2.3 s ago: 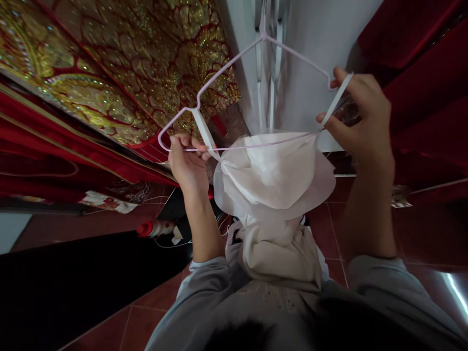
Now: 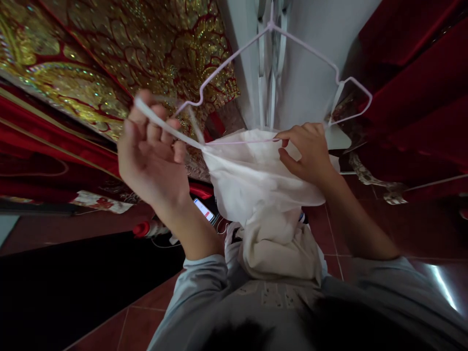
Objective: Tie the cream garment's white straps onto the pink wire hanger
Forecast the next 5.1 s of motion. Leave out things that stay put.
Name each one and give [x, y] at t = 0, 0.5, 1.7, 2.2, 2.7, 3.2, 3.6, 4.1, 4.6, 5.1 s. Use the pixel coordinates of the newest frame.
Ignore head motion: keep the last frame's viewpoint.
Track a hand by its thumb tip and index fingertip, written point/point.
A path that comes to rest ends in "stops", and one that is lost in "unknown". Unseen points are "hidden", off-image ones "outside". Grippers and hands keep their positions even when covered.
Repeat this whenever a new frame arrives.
pink wire hanger: [272, 90] [269, 88] [266, 95] [266, 91] [262, 91] [268, 91] [271, 90] [275, 89] [279, 90] [282, 88]
cream garment with white straps: [269, 197] [268, 200] [262, 208] [270, 206] [270, 204] [272, 201] [275, 201] [278, 203] [267, 200] [270, 200]
left hand: [123, 123]/[149, 106] [215, 132]/[215, 132] [202, 146]/[219, 150] [204, 140]/[216, 148] [197, 137]/[210, 145] [202, 137]/[216, 147] [205, 140]/[218, 147] [210, 141]/[222, 148] [187, 154]/[176, 137] [195, 127]/[191, 112]
right hand: [282, 149]/[275, 143] [279, 151]/[271, 143] [278, 155]/[272, 150] [342, 119]/[355, 89] [311, 111]/[313, 106] [428, 53]/[368, 83] outside/[409, 108] [290, 147]/[282, 129] [286, 145]/[278, 149] [285, 146]/[279, 149]

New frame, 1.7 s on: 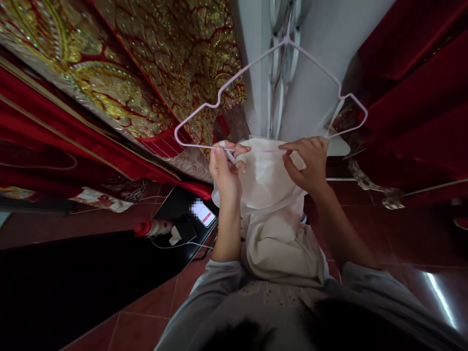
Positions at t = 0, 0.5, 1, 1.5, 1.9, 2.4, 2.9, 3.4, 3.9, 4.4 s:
pink wire hanger: [278, 99] [278, 96] [274, 96] [280, 96] [284, 95] [287, 94] [289, 95] [293, 94] [289, 94] [289, 93]
cream garment with white straps: [271, 205] [278, 203] [278, 201] [280, 198] [282, 199] [286, 200] [275, 197] [278, 197] [272, 197] [272, 197]
left hand: [219, 143]/[231, 148] [220, 138]/[229, 146] [214, 135]/[223, 144] [217, 135]/[228, 145] [221, 138]/[230, 146] [225, 139]/[234, 147] [199, 151]/[190, 135] [212, 125]/[208, 112] [190, 130]/[178, 117] [192, 143]/[171, 117]
right hand: [285, 156]/[279, 151] [345, 124]/[357, 97] [317, 116]/[319, 111] [422, 69]/[369, 93] [463, 82]/[405, 116] [298, 148]/[292, 131] [294, 146]/[286, 149] [293, 147]/[287, 150] stops

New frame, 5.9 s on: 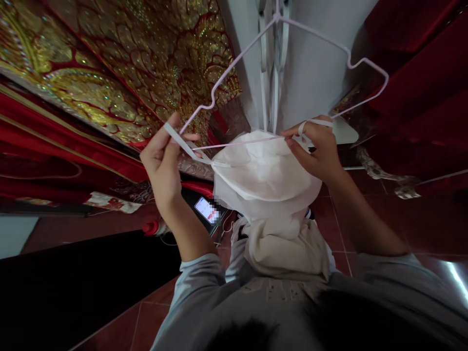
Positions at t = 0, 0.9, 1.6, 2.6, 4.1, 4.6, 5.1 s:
pink wire hanger: [281, 82] [277, 83] [271, 82] [288, 82] [268, 79] [282, 76] [286, 76]
cream garment with white straps: [271, 197] [268, 197] [265, 196] [269, 196] [281, 192] [278, 193] [273, 193]
left hand: [180, 135]/[177, 116] [187, 161]/[198, 166] [189, 153]/[183, 138] [209, 162]/[196, 133] [208, 100]/[204, 109] [205, 119]/[203, 111] [182, 134]/[191, 134]
right hand: [287, 141]/[281, 142] [282, 145]/[275, 144] [286, 140]/[271, 144] [298, 137]/[278, 143] [330, 97]/[331, 103] [311, 114]/[312, 102] [287, 142]/[279, 132]

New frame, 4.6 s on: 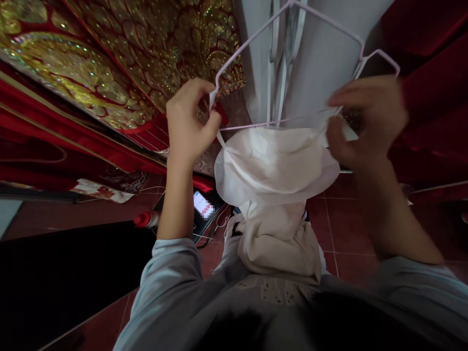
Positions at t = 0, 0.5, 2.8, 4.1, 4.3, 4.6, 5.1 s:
pink wire hanger: [291, 68] [295, 69] [271, 73] [285, 74] [281, 74] [281, 74] [275, 76]
left hand: [204, 109]/[202, 100] [179, 124]/[188, 124] [150, 132]/[139, 119] [189, 102]/[149, 64] [180, 78]/[177, 80] [160, 95]/[178, 115] [148, 89]/[172, 115]
right hand: [318, 113]/[320, 100] [290, 141]/[282, 130] [313, 139]/[326, 107] [323, 131]/[343, 100] [331, 129]/[340, 108] [367, 117]/[371, 106] unknown

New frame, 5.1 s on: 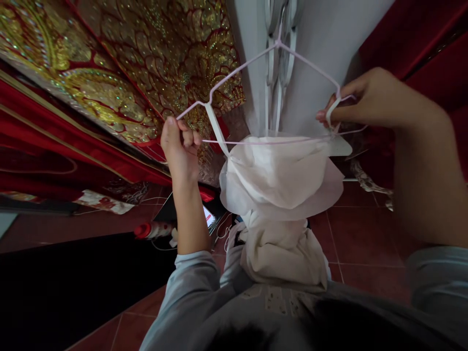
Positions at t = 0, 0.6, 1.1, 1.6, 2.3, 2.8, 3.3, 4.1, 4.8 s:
pink wire hanger: [274, 96] [291, 92] [291, 91] [291, 90] [281, 92] [282, 92] [281, 90] [290, 94] [278, 94]
cream garment with white straps: [279, 201] [279, 201] [277, 202] [272, 205] [269, 206] [270, 205] [279, 202] [273, 202] [282, 199]
left hand: [164, 108]/[183, 129] [217, 142]/[228, 140] [222, 145]/[235, 155] [221, 133]/[229, 142] [207, 135]/[220, 136] [203, 135]/[219, 143] [204, 137]/[216, 146] [216, 126]/[207, 122] [194, 123]/[203, 134]

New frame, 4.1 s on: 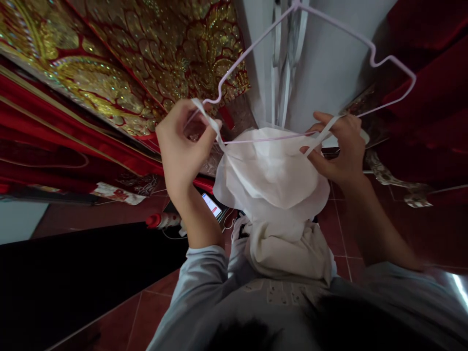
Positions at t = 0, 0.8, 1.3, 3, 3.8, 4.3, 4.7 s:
pink wire hanger: [298, 76] [284, 76] [285, 76] [291, 77] [297, 75] [296, 76] [286, 77]
cream garment with white straps: [276, 197] [286, 194] [282, 198] [285, 196] [275, 196] [277, 199] [285, 198]
left hand: [215, 116]/[206, 112] [193, 114]/[203, 125] [204, 115]/[206, 126] [227, 124]/[231, 134] [189, 130]/[170, 116] [206, 105]/[183, 99] [215, 115]/[219, 132]
right hand: [298, 152]/[309, 120] [371, 110]/[422, 69] [308, 130]/[308, 115] [331, 89]/[329, 63] [308, 152]/[310, 136] [303, 155]/[306, 137] [356, 127]/[371, 102]

